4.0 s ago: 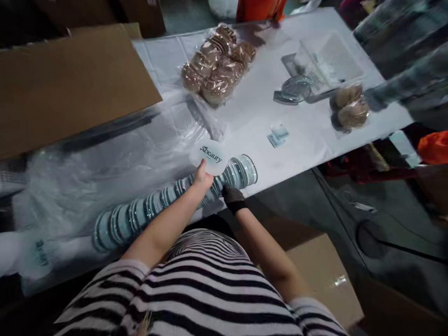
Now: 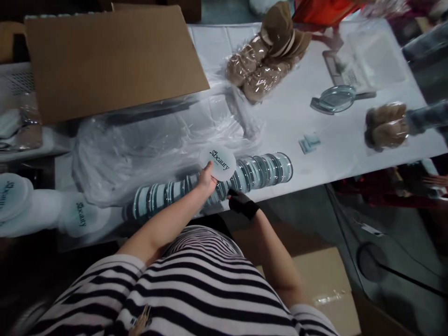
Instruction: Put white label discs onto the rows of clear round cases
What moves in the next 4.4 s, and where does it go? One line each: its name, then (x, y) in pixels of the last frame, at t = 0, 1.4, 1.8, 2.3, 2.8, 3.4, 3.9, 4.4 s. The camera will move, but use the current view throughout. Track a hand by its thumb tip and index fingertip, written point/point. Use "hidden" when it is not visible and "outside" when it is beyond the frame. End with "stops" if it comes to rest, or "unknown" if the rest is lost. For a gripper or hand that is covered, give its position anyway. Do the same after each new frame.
stack of white label discs: (219, 162) (210, 162) (213, 165) (212, 163) (209, 166) (201, 167) stops
white label disc: hidden hidden hidden hidden (218, 167) (217, 218) hidden hidden
left hand: (211, 161)/(212, 157) (203, 162)/(205, 158) (203, 162)/(204, 158) (203, 161)/(204, 158) (205, 165)/(206, 161) (191, 164)/(193, 161) (188, 166)/(192, 162) (191, 167)/(193, 166)

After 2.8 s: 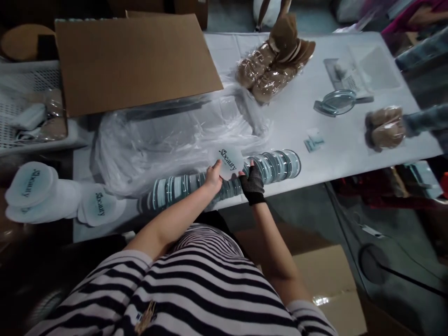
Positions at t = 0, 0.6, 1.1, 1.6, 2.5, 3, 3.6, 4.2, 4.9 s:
stack of white label discs: (224, 161) (216, 161) (214, 162) (216, 164) (197, 165) (196, 162) (193, 160) (174, 166) (178, 169)
row of clear round cases: (228, 185) (228, 185) (229, 181) (229, 180) (229, 178) (230, 177) (230, 176) (223, 176) (228, 176)
white label disc: (232, 162) (230, 211) hidden hidden hidden hidden hidden hidden hidden
white label disc: hidden hidden hidden hidden hidden hidden hidden (190, 171) (192, 197)
left hand: (220, 159)/(221, 156) (207, 159)/(209, 156) (204, 161)/(206, 158) (207, 161)/(209, 161) (187, 162)/(189, 159) (186, 160)/(189, 157) (184, 159)/(186, 156) (177, 167)/(180, 168) (171, 167)/(177, 164)
right hand: (242, 175)/(246, 167) (237, 217)/(237, 210) (220, 198)/(220, 198) unknown

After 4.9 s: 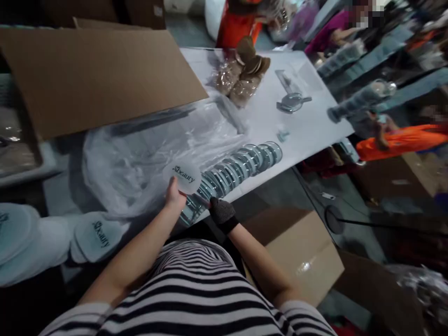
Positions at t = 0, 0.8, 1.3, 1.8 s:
stack of white label discs: (183, 176) (189, 175) (192, 175) (198, 177)
left hand: (176, 175)/(181, 171) (178, 172)/(180, 170) (181, 173)/(184, 173) (188, 174)/(189, 177)
right hand: (208, 202)/(209, 201) (199, 202)/(198, 200) unknown

